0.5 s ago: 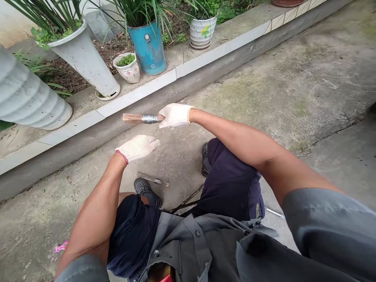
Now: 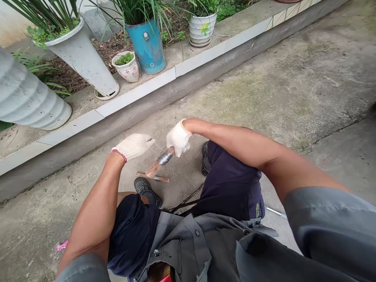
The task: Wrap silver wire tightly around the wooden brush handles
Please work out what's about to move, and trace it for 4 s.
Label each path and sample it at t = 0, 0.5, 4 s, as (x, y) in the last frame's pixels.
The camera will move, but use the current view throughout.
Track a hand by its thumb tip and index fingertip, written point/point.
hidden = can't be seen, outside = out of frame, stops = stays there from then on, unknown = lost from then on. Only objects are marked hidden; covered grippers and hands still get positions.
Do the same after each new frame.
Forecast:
wooden handle with thick silver wire coil: (153, 121) (156, 123) (167, 138)

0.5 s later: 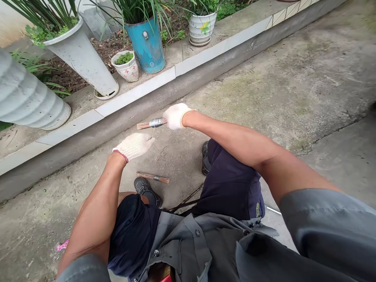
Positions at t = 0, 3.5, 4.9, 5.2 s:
wooden handle with thick silver wire coil: (156, 123) (167, 138) (168, 135) (148, 120)
right hand: (170, 127)/(169, 123) (180, 139)/(180, 138) (179, 136)/(177, 134) (161, 128)/(165, 124)

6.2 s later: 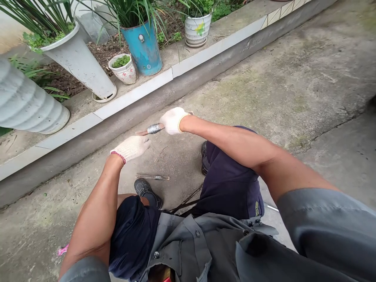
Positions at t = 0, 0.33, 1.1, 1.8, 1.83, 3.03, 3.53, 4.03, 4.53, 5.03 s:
wooden handle with thick silver wire coil: (147, 125) (148, 125) (150, 144) hidden hidden (149, 149) (147, 149) (158, 113) (151, 144) (158, 125)
left hand: (149, 143)/(147, 150) (145, 137)/(144, 145) (151, 162)/(153, 171) (166, 158)/(156, 165) (165, 156)/(156, 163) (143, 132)/(142, 139) (141, 132)/(141, 137) (156, 135)/(149, 146) (148, 131)/(145, 140) (152, 127)/(149, 134)

